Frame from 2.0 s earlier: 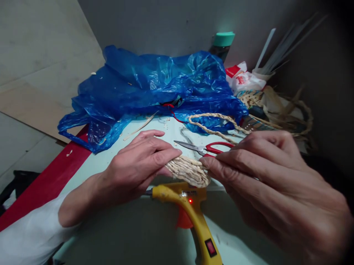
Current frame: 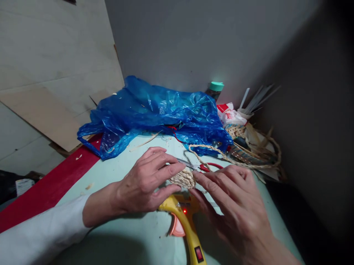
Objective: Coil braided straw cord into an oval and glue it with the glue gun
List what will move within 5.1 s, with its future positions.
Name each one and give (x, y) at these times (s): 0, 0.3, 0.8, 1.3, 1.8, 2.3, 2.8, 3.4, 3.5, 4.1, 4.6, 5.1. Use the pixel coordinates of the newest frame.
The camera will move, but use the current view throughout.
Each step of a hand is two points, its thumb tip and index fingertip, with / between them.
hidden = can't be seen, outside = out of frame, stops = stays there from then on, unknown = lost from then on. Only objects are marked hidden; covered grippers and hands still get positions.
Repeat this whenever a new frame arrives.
braided straw cord coil: (181, 177) (183, 182) (182, 183) (183, 184) (181, 177) (182, 178) (184, 176) (184, 181) (184, 182) (183, 185) (181, 179) (176, 171)
left hand: (179, 183)/(185, 168) (180, 184)/(187, 173) (180, 185)/(186, 176) (182, 187)/(188, 177) (181, 184)/(183, 167) (180, 184)/(182, 167) (175, 176)/(176, 169) (182, 189)/(184, 175) (182, 189)/(184, 175) (183, 191)/(187, 178) (180, 183)/(185, 174) (173, 175)/(178, 164)
right hand: (198, 185)/(194, 177) (198, 186)/(191, 178) (194, 188)/(190, 173) (194, 188)/(189, 177) (201, 185)/(198, 174) (200, 185)/(198, 174) (203, 183)/(202, 172) (197, 188)/(196, 177) (197, 188)/(196, 178) (192, 191)/(191, 180) (206, 179)/(197, 175) (198, 176)/(189, 168)

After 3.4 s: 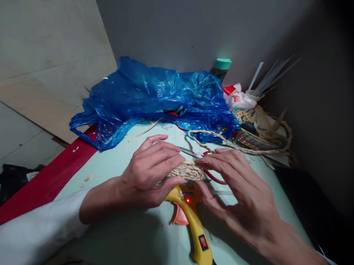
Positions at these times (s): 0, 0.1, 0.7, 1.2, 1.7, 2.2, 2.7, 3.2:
braided straw cord coil: (187, 171) (187, 171) (185, 175) (183, 168) (177, 159) (159, 141) (163, 153) (163, 177)
left hand: (185, 178)/(186, 164) (185, 179)/(187, 163) (186, 181)/(190, 167) (182, 173)/(188, 163) (174, 164)/(180, 152) (165, 149)/(165, 134) (166, 140)/(169, 131) (170, 149)/(169, 143)
right hand: (201, 177)/(200, 166) (201, 177)/(200, 166) (196, 180)/(194, 169) (211, 167)/(201, 163) (203, 164)/(192, 156) (178, 154)/(174, 135) (179, 131)/(173, 129) (179, 149)/(174, 138)

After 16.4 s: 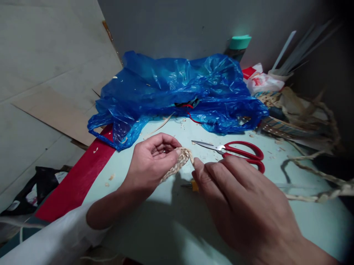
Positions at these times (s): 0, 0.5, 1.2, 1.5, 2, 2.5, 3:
braided straw cord coil: (177, 162) (170, 160) (166, 166) (169, 156) (196, 158) (218, 152) (222, 162)
left hand: (184, 151)/(181, 150) (176, 143)/(170, 143) (171, 142)/(163, 141) (167, 140)/(160, 138) (187, 142)/(188, 136) (203, 137)/(202, 120) (174, 121)/(169, 114)

